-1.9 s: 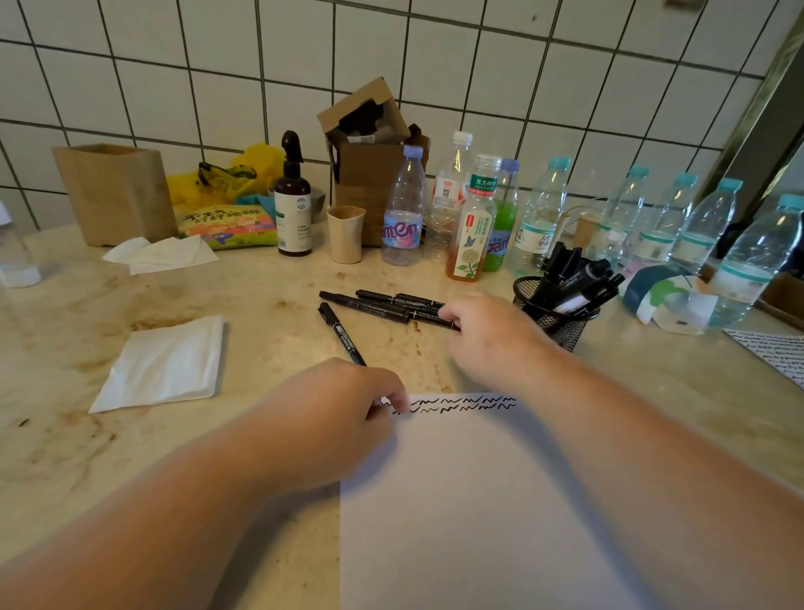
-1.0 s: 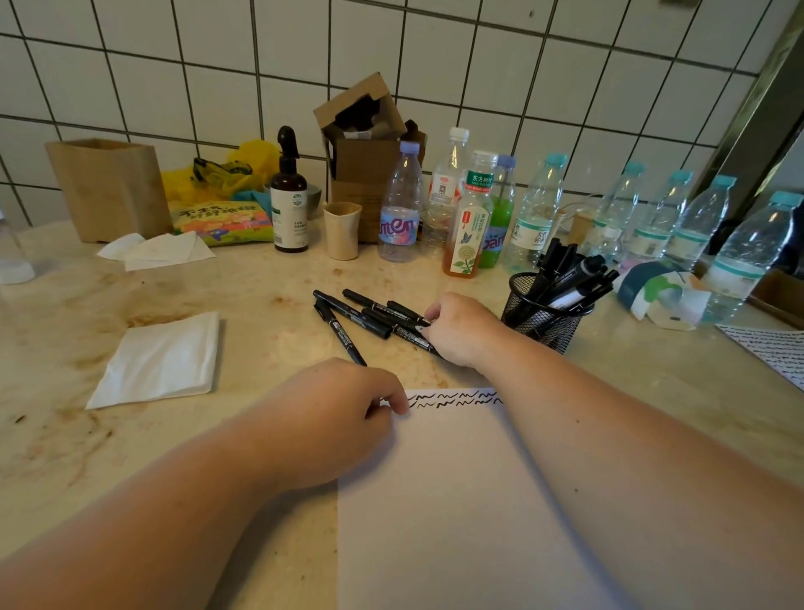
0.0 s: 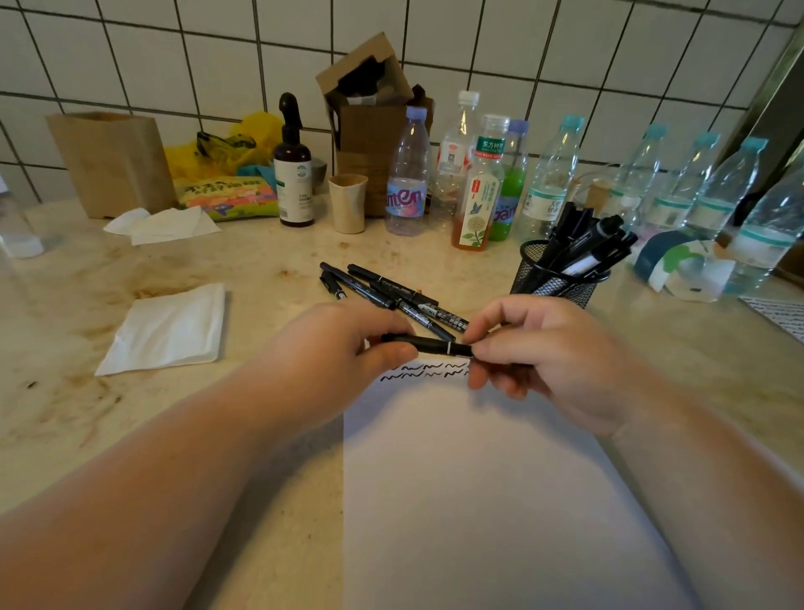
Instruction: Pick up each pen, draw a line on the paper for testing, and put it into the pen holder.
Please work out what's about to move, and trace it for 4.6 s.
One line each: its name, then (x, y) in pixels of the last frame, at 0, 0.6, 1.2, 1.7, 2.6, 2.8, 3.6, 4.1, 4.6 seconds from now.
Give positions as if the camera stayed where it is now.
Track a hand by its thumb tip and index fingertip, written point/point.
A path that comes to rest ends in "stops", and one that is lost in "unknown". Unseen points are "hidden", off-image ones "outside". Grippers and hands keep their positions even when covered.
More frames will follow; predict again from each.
black marker pen: (459, 350) (509, 330) (552, 275) (450, 339) (438, 347) (471, 328) (467, 318) (467, 316) (478, 292)
left hand: (414, 342)/(428, 325) (438, 354)/(435, 380) (382, 342)/(372, 357) (365, 335)/(360, 347) (367, 335)/(355, 355) (369, 338)/(364, 349) (383, 339)/(402, 316) (406, 341)/(393, 357) (414, 345)/(416, 338)
right hand: (472, 351)/(465, 345) (477, 322)/(478, 348) (510, 262)/(500, 291) (399, 343)/(391, 349) (403, 353)/(398, 364) (429, 321)/(422, 330) (455, 303)/(446, 313) (450, 299)/(432, 315) (479, 266)/(460, 295)

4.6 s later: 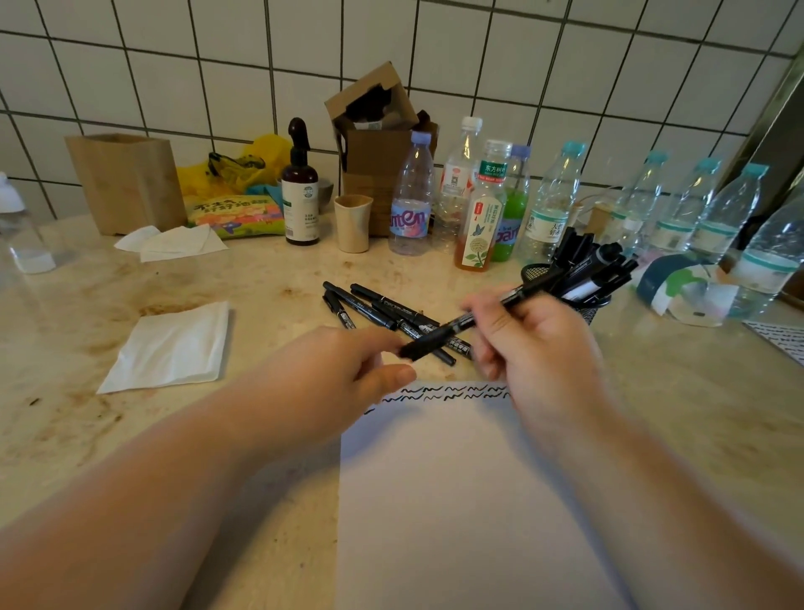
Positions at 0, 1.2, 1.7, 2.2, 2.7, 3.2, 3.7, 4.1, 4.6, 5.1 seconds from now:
black marker pen with white label: (433, 331) (433, 331) (428, 333) (401, 341) (473, 349) (448, 377) (432, 385) (451, 379) (457, 351) (444, 355)
left hand: (413, 368)/(415, 361) (368, 370)/(370, 389) (363, 365)/(370, 382) (365, 321)/(378, 279) (408, 370)/(400, 385) (364, 355)/(371, 369) (381, 366)/(370, 376) (384, 364)/(376, 370) (387, 364)/(394, 352) (393, 358)/(395, 368)
right hand: (479, 291)/(459, 319) (485, 299)/(486, 306) (475, 349)/(464, 333) (440, 355)/(430, 353) (444, 328)/(438, 356) (416, 359)/(404, 376) (404, 376)/(399, 386) (425, 370)/(419, 383) (461, 325)/(434, 338) (447, 341)/(433, 350)

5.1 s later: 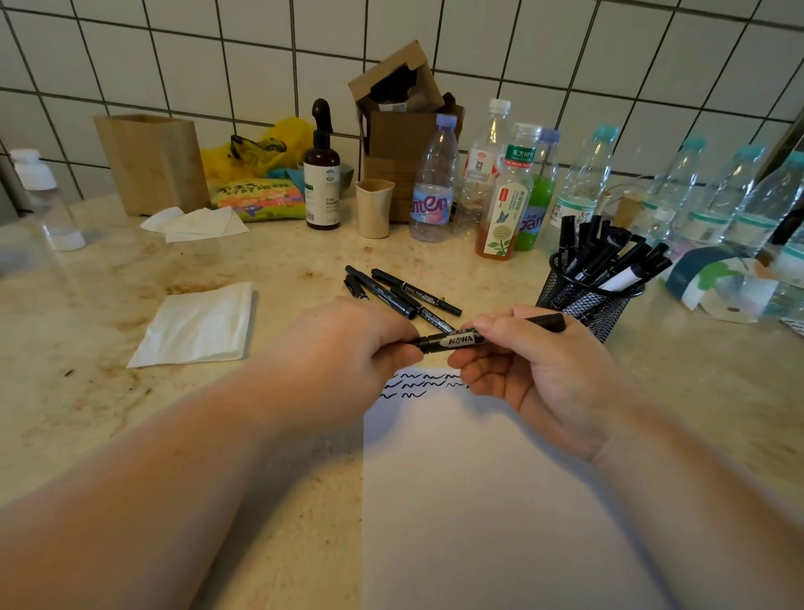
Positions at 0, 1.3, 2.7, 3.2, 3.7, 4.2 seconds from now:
black marker pen with white label: (484, 335) (496, 333) (725, 251) hidden hidden hidden
left hand: (417, 342)/(418, 353) (427, 339)/(422, 361) (414, 340)/(398, 370) (415, 340)/(397, 371) (394, 354)/(403, 372) (395, 333)/(410, 329)
right hand: (475, 326)/(460, 335) (478, 324)/(472, 327) (724, 204)/(690, 240) (665, 212)/(681, 214) (465, 329)/(459, 335) (470, 334)/(468, 351)

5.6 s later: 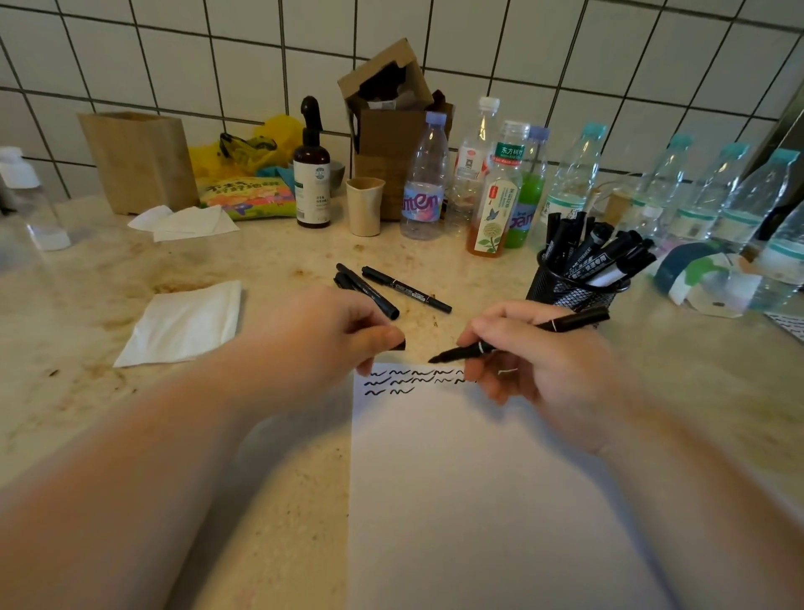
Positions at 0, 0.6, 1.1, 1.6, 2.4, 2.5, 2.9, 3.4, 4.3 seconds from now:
black marker pen: (519, 337) (491, 361) (501, 357) (518, 329) (487, 333) (483, 336) (499, 321) (658, 253) hidden
left hand: (406, 327)/(391, 350) (399, 348)/(396, 361) (401, 343)/(387, 368) (394, 351)/(412, 347) (416, 352)/(425, 342) (412, 355)/(425, 345) (429, 339)/(440, 327) (407, 341)/(410, 350) (406, 358)/(402, 371)
right hand: (478, 322)/(458, 347) (443, 363)/(434, 378) (456, 366)/(448, 380) (488, 308)/(468, 326) (463, 332)/(456, 333) (454, 336)/(456, 339) (470, 320)/(461, 318) (655, 224)/(637, 238) (557, 254)/(550, 236)

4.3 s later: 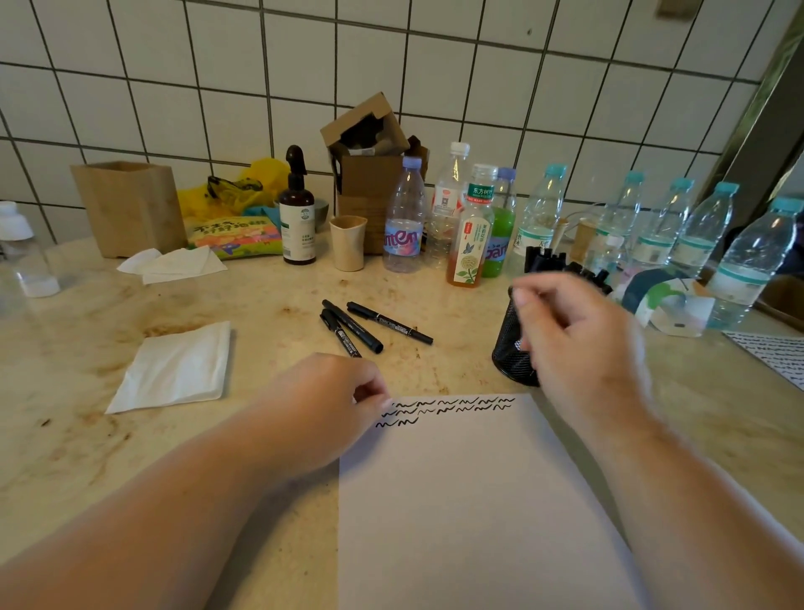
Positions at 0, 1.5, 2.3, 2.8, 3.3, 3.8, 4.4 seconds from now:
black marker pen: (391, 323) (435, 367) (523, 367) (490, 386) (490, 388) (508, 370) (464, 375)
left hand: (390, 392)/(387, 404) (411, 387)/(412, 386) (399, 365)/(395, 402) (384, 385)/(393, 382) (387, 394)/(385, 390) (394, 401)/(404, 388) (403, 393)/(410, 398)
right hand: (521, 292)/(514, 276) (461, 350)/(467, 361) (490, 358)/(475, 376) (453, 386)/(450, 403) (454, 388)/(456, 407) (469, 358)/(465, 378) (459, 372)/(455, 372)

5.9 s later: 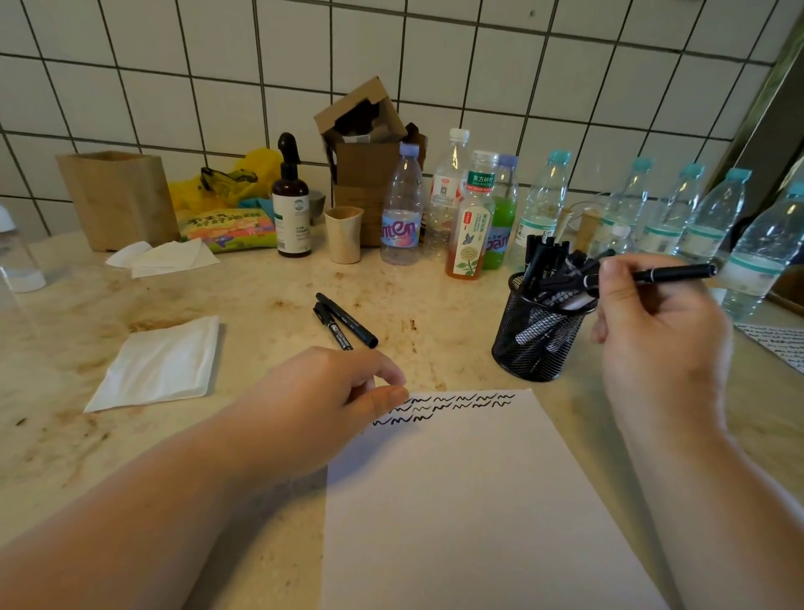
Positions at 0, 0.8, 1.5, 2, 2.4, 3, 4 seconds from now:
black marker pen: (622, 279) (560, 283) hidden hidden hidden hidden hidden
black marker pen: (335, 330) (335, 330) (335, 330) (329, 328) (374, 366) (457, 373) (503, 375)
left hand: (405, 389)/(409, 374) (402, 393)/(407, 389) (380, 384)/(386, 396) (369, 387)/(366, 408) (359, 340)/(376, 312) (420, 401)/(408, 404) (368, 379)/(377, 381)
right hand: (621, 257)/(605, 258) (598, 259)/(595, 224) (409, 345)/(404, 353) (352, 360)/(376, 356) (406, 375)/(422, 383) (450, 342)/(425, 371) (469, 376)/(462, 392)

